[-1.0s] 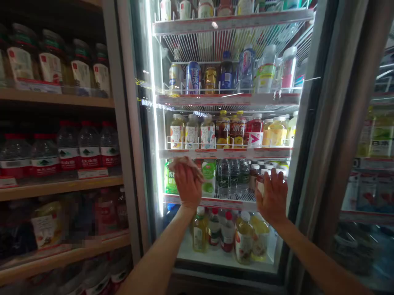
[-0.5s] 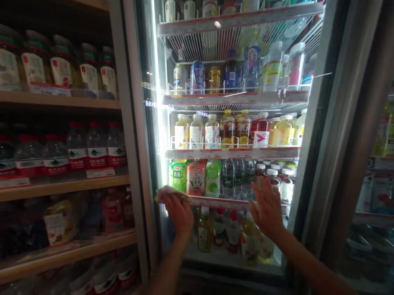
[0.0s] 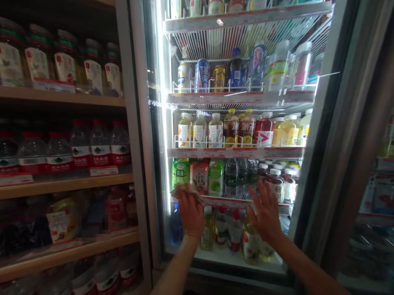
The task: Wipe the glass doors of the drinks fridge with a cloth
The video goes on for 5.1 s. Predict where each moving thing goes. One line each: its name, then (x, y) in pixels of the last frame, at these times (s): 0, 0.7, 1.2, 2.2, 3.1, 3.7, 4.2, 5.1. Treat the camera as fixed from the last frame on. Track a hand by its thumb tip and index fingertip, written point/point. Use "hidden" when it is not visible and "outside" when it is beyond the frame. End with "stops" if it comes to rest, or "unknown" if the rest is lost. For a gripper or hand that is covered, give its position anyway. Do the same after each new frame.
beige cleaning cloth: (188, 194) (182, 172) (194, 173) (182, 147) (178, 162) (210, 182) (206, 168) (214, 144)
left hand: (198, 204)/(194, 192) (186, 175)/(175, 165) (200, 178)/(195, 164) (193, 149)/(178, 139) (189, 165)/(174, 154) (212, 191)/(210, 176) (210, 173)/(207, 158) (221, 150)/(217, 133)
right hand: (250, 203)/(249, 187) (263, 202)/(262, 186) (264, 199)/(262, 185) (273, 180)/(275, 163) (270, 186)/(268, 170) (259, 193)/(254, 178) (260, 192)/(256, 175) (267, 190)/(263, 174)

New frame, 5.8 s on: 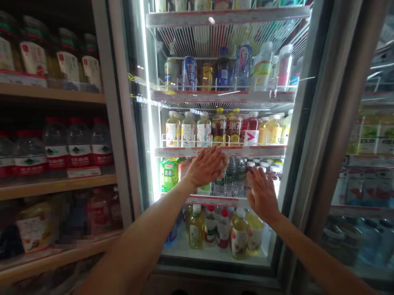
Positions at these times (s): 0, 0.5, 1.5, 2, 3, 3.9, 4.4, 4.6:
beige cleaning cloth: (215, 163) (199, 171) (198, 158) (217, 191) (243, 197) (274, 221) (263, 206) (256, 237)
left hand: (213, 164)/(216, 147) (201, 176)/(203, 162) (179, 182)/(166, 166) (182, 187)/(168, 171) (187, 207)/(174, 190) (192, 227)/(182, 210) (191, 233)/(183, 217) (196, 239)/(197, 220)
right hand: (250, 189)/(248, 172) (250, 190)/(247, 173) (187, 173)/(184, 162) (218, 203)/(210, 189) (234, 211)/(228, 197) (258, 229)/(261, 214) (254, 226)/(254, 210) (255, 241)/(242, 226)

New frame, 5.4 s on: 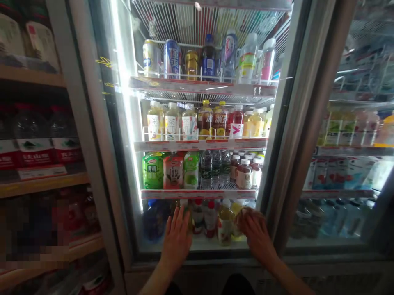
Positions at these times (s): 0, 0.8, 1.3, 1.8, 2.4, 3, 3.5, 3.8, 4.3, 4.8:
beige cleaning cloth: (249, 220) (223, 203) (205, 206) (170, 206) (139, 215) (170, 189) (199, 179) (213, 187) (241, 163) (253, 186)
left hand: (186, 229)/(190, 211) (179, 229)/(183, 210) (169, 224)/(170, 207) (142, 223)/(141, 205) (119, 222)/(115, 205) (135, 198)/(130, 182) (161, 184)/(157, 168) (168, 181)/(161, 164) stops
right hand: (249, 228)/(240, 213) (222, 218)/(213, 208) (204, 222)/(195, 210) (172, 223)/(160, 213) (139, 227)/(127, 219) (172, 198)/(159, 190) (198, 189)/(189, 180) (212, 196)/(200, 189) (232, 187)/(227, 176) (247, 191)/(241, 179)

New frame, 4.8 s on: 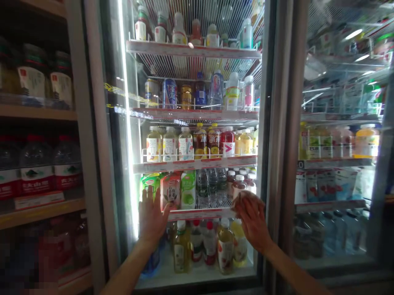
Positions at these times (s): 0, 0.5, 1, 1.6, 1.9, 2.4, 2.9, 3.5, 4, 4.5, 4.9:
beige cleaning cloth: (248, 203) (247, 181) (245, 150) (250, 134) (219, 137) (203, 118) (129, 140) (170, 128) (258, 125) (220, 159) (256, 193)
left hand: (167, 202)/(158, 187) (166, 196)/(159, 181) (157, 172)/(147, 159) (160, 161)/(152, 148) (160, 155)/(154, 139) (134, 156)/(125, 142) (101, 155)/(88, 139) (129, 150)/(119, 134) (172, 153)/(166, 137) (176, 169)/(170, 153) (184, 183)/(179, 168)
right hand: (244, 209)/(236, 196) (241, 191)/(238, 178) (234, 165)/(233, 151) (233, 146)/(231, 134) (212, 147)/(206, 137) (191, 135)/(188, 122) (129, 150)/(118, 144) (170, 138)/(161, 129) (240, 132)/(240, 122) (229, 150)/(226, 151) (249, 195)/(245, 183)

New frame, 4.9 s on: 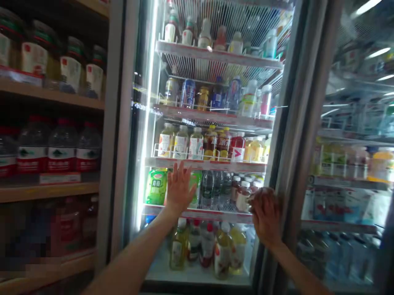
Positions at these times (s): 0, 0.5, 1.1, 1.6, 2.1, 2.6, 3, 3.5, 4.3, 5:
beige cleaning cloth: (263, 201) (246, 200) (221, 189) (199, 213) (177, 177) (144, 204) (181, 196) (218, 217) (253, 234) (209, 235)
left hand: (194, 181)/(191, 166) (193, 203)/(195, 188) (187, 211)/(189, 196) (163, 211)/(164, 195) (136, 212)/(135, 194) (119, 216)/(117, 198) (145, 214)/(145, 196) (183, 215)/(187, 199) (202, 236)/(207, 221) (174, 243)/(183, 224)
right hand: (257, 202)/(254, 190) (237, 211)/(231, 200) (219, 205)/(211, 196) (200, 220)/(186, 213) (174, 204)/(163, 192) (144, 223)/(132, 215) (180, 210)/(169, 202) (214, 224)/(205, 215) (248, 244)/(240, 228) (205, 243)/(195, 231)

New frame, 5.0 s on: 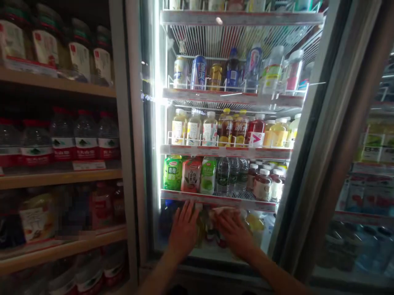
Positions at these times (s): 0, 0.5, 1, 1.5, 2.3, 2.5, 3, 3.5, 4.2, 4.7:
beige cleaning cloth: (225, 217) (203, 184) (166, 211) (168, 137) (293, 125) (228, 139) (260, 139) (305, 142) (234, 122) (231, 81)
left hand: (192, 222)/(199, 206) (169, 215)/(172, 198) (147, 208)/(146, 190) (147, 179)/(145, 160) (187, 147)/(182, 132) (198, 143)/(188, 128) (199, 146)/(188, 129) (201, 148)/(188, 130) (189, 143)/(178, 126) (160, 133)/(150, 118)
right hand: (221, 224)/(211, 213) (199, 211)/(192, 198) (165, 220)/(155, 212) (167, 157)/(157, 148) (268, 133)/(274, 120) (229, 153)/(221, 143) (247, 152)/(243, 140) (276, 150)/(281, 138) (226, 135)/(219, 125) (211, 103)/(210, 89)

